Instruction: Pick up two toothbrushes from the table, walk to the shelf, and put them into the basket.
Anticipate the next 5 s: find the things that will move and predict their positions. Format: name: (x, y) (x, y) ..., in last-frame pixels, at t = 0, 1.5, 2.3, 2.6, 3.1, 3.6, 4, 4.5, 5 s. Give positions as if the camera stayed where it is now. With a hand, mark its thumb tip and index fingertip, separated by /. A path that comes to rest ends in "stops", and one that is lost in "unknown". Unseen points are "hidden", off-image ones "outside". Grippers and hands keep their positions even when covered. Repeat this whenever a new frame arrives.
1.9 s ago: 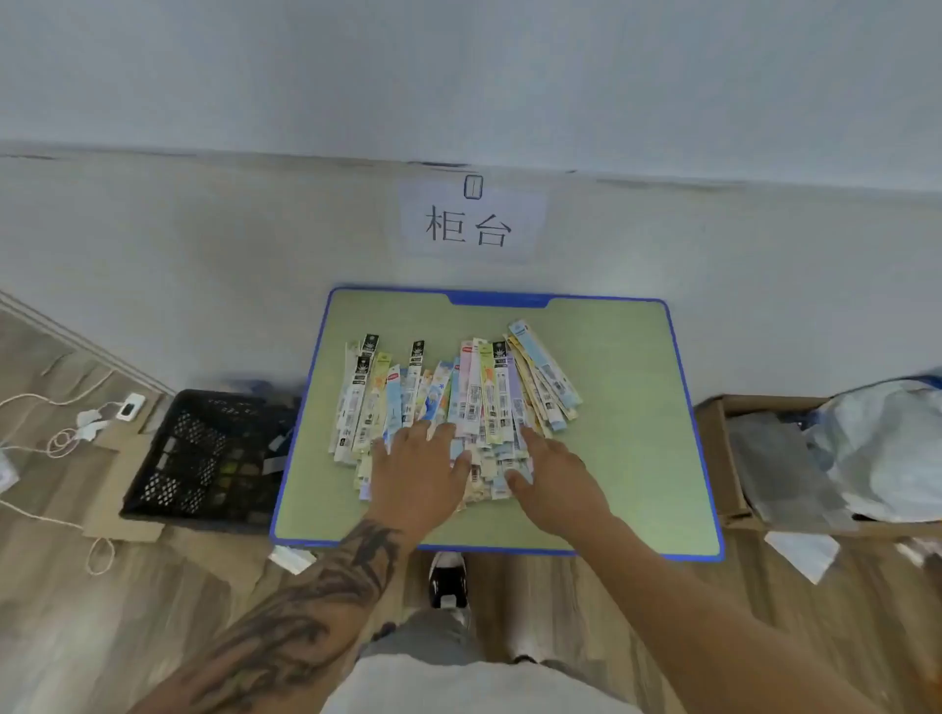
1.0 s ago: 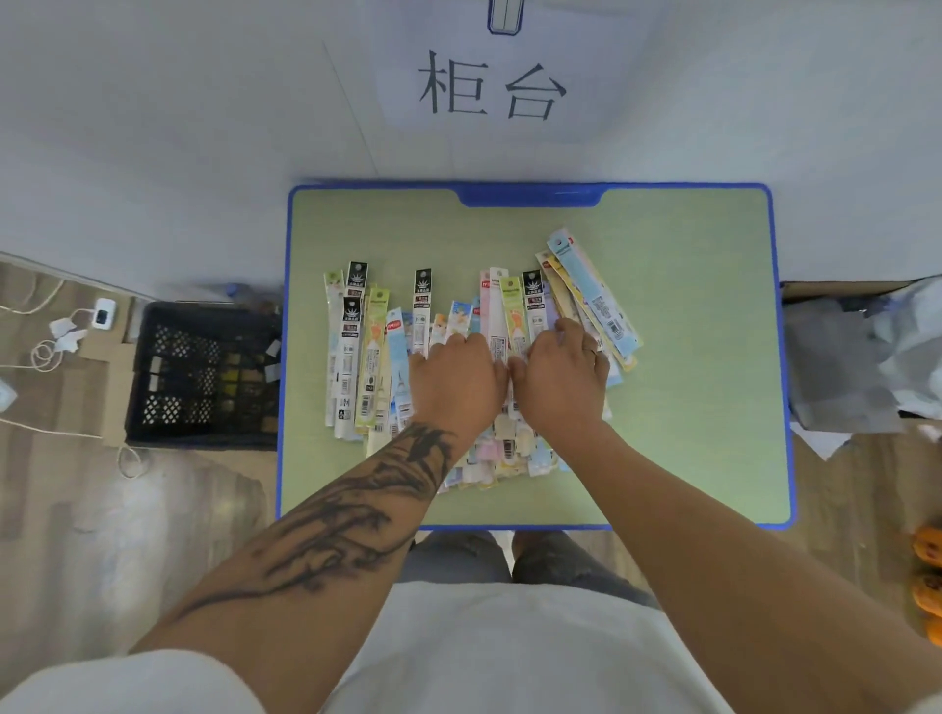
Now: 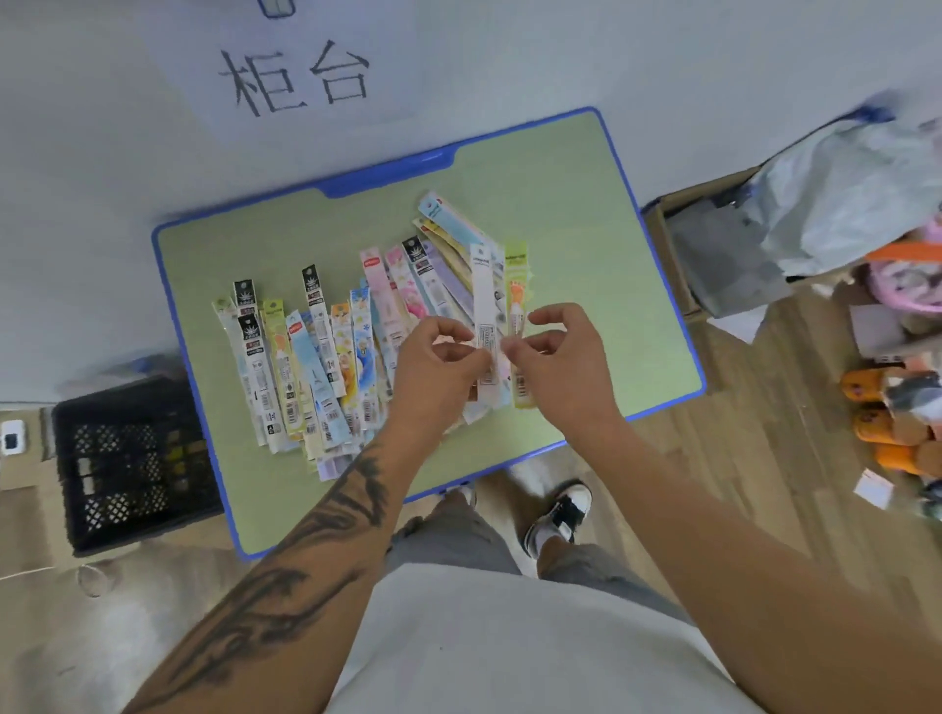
white toothbrush pack: (484, 324) outside outside outside outside hidden hidden hidden hidden
green toothbrush pack with orange footprint: (518, 324) outside outside outside hidden hidden hidden hidden hidden
left hand: (482, 359)/(468, 343) outside outside outside outside unknown
right hand: (508, 336)/(532, 324) outside outside outside unknown

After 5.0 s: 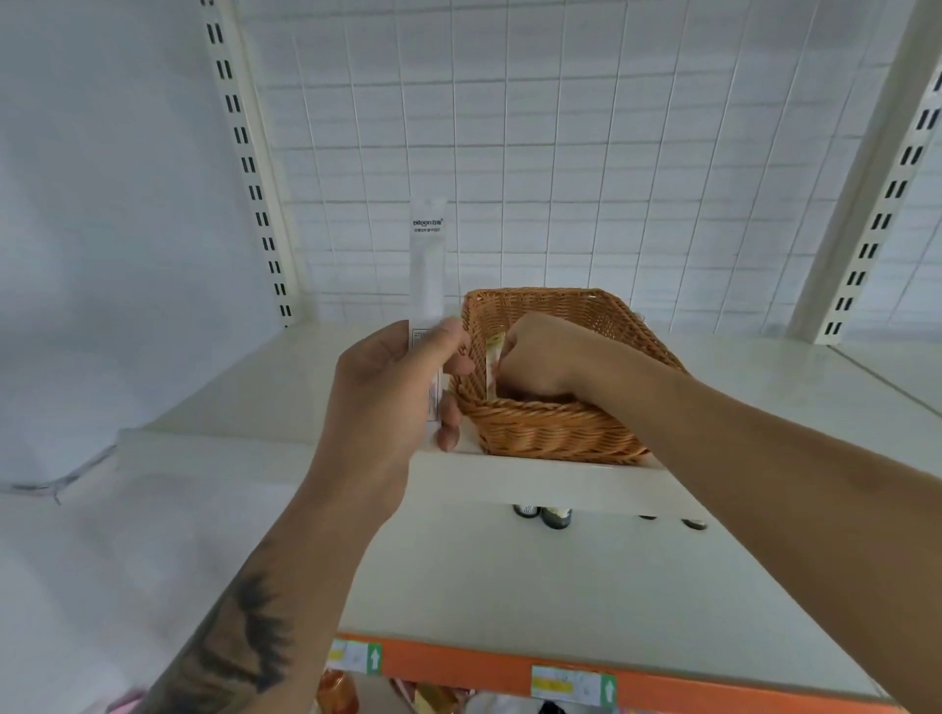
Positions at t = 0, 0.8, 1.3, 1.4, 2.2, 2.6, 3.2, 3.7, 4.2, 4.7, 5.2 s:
white toothbrush pack: (427, 317) (486, 282) (524, 325) (518, 348) (494, 376) (493, 412) hidden hidden hidden hidden hidden
left hand: (453, 329)/(469, 349) (478, 296)/(512, 316) (503, 407)/(494, 390) (501, 408)/(494, 393) (455, 409)/(465, 375) (398, 650)/(397, 552) unknown
right hand: (509, 374)/(511, 393) (509, 340)/(507, 326) (534, 337)/(526, 327) (531, 361)/(523, 358) (502, 343)/(507, 350) (435, 596)/(456, 517) unknown

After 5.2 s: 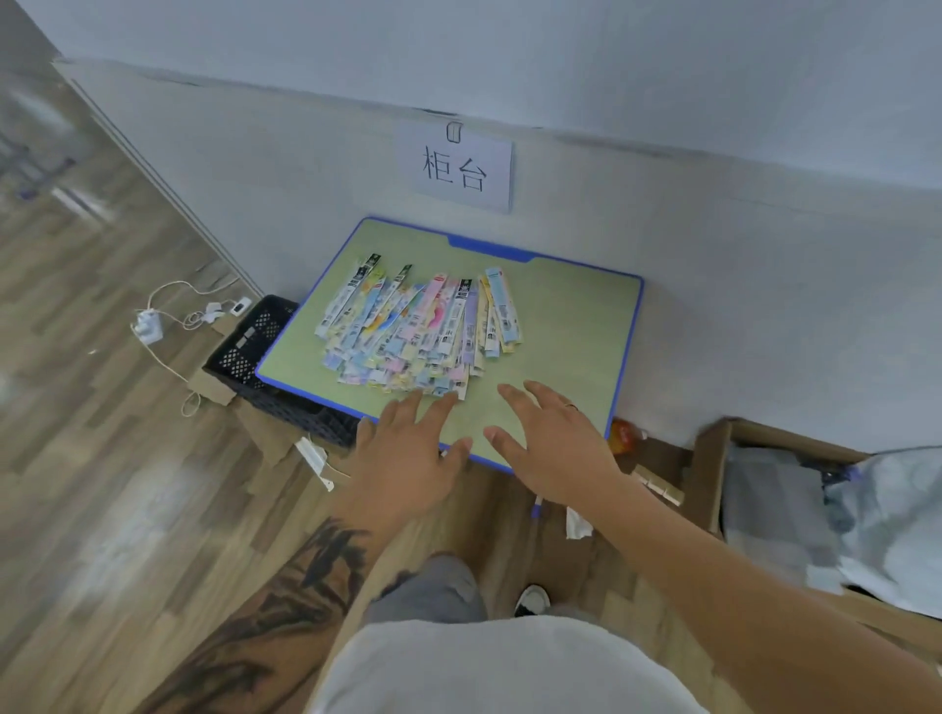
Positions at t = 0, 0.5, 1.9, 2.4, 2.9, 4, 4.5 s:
light blue toothbrush pack: (503, 305) (503, 305) (479, 316) (482, 325) (490, 321) outside outside
pink toothbrush pack: hidden hidden (497, 270) (504, 291) (517, 281) outside outside
left hand: (468, 432)/(453, 384) (456, 343)/(449, 315) (476, 283)/(478, 299) (483, 296)/(486, 301) (479, 293)/(490, 299) outside outside
right hand: (488, 423)/(502, 378) (474, 343)/(498, 321) (468, 300)/(465, 310) (507, 314)/(516, 319) (514, 308)/(516, 310) outside outside

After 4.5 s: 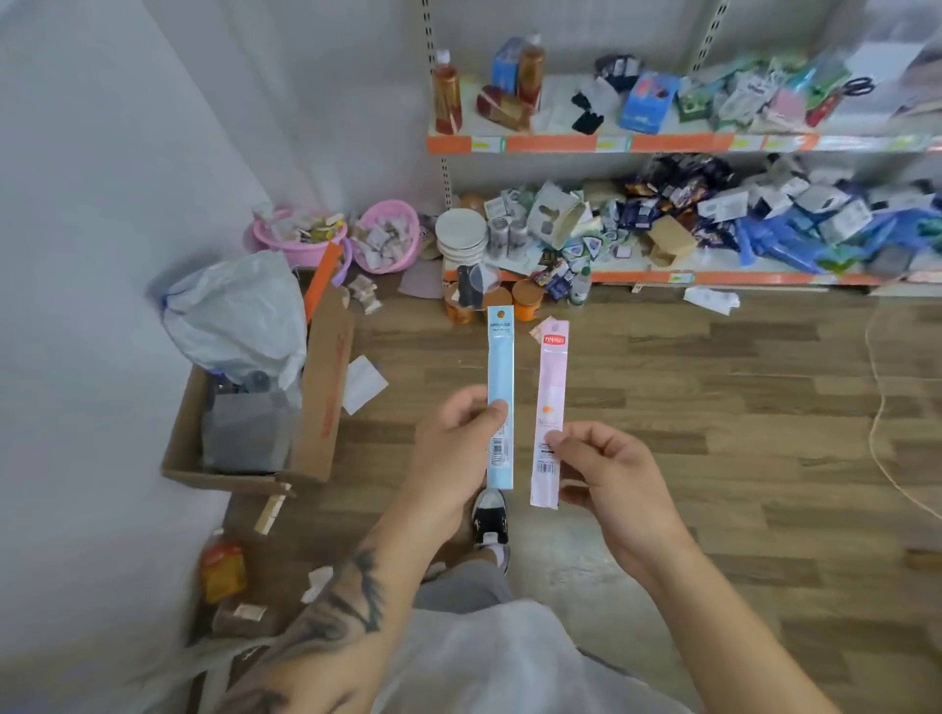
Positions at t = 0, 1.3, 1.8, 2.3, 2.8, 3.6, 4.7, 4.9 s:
light blue toothbrush pack: (500, 397) outside outside outside outside outside outside outside
pink toothbrush pack: (549, 414) outside outside outside outside hidden outside outside
left hand: (501, 402)/(513, 392) outside outside outside outside outside outside outside
right hand: (549, 439)/(545, 450) outside outside outside outside outside outside outside

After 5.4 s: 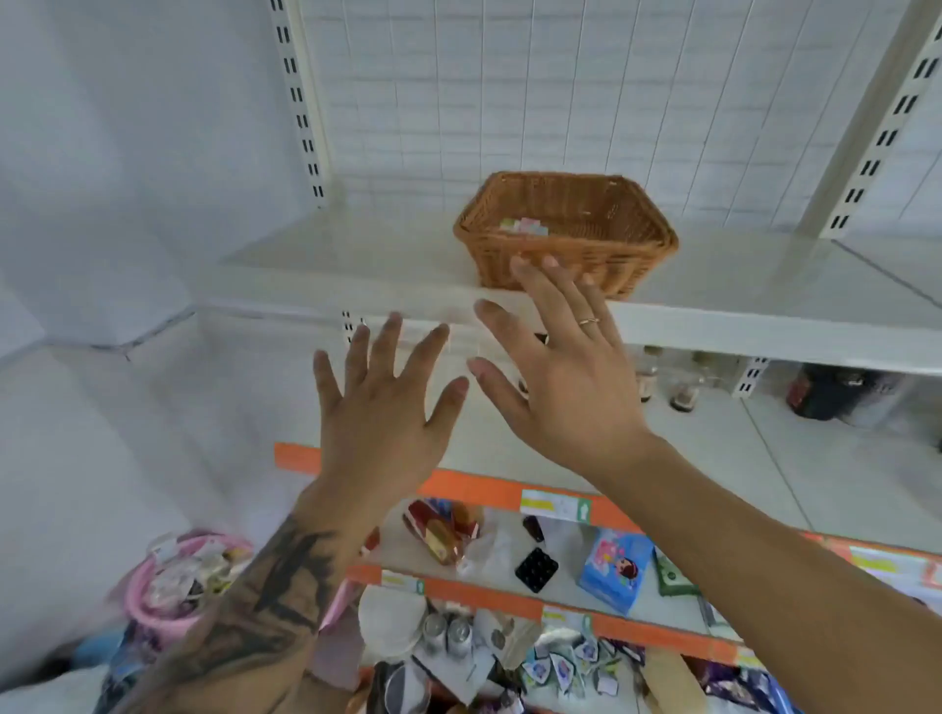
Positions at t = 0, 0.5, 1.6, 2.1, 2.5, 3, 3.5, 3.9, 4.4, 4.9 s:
left hand: (458, 376)/(439, 320) outside unknown
right hand: (482, 355)/(493, 309) outside/(254, 702) unknown

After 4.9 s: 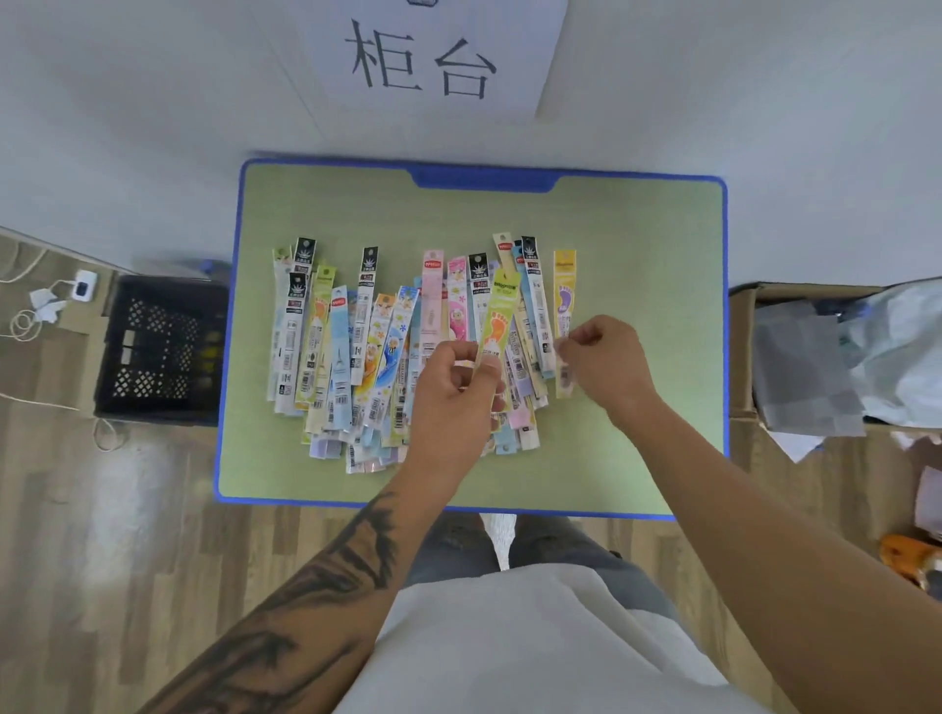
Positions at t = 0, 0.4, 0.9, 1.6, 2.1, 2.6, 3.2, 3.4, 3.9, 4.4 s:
green toothbrush pack with orange footprint: (492, 350) (531, 402) (708, 610) outside outside outside hidden hidden hidden hidden
yellow toothbrush pack with purple footprint: (564, 322) (580, 426) (769, 647) outside outside outside hidden hidden hidden hidden
left hand: (489, 355)/(486, 358) (531, 406)/(533, 411) (715, 620)/(723, 631) outside outside outside unknown
right hand: (564, 342)/(572, 348) (573, 452)/(584, 437) outside outside outside outside unknown

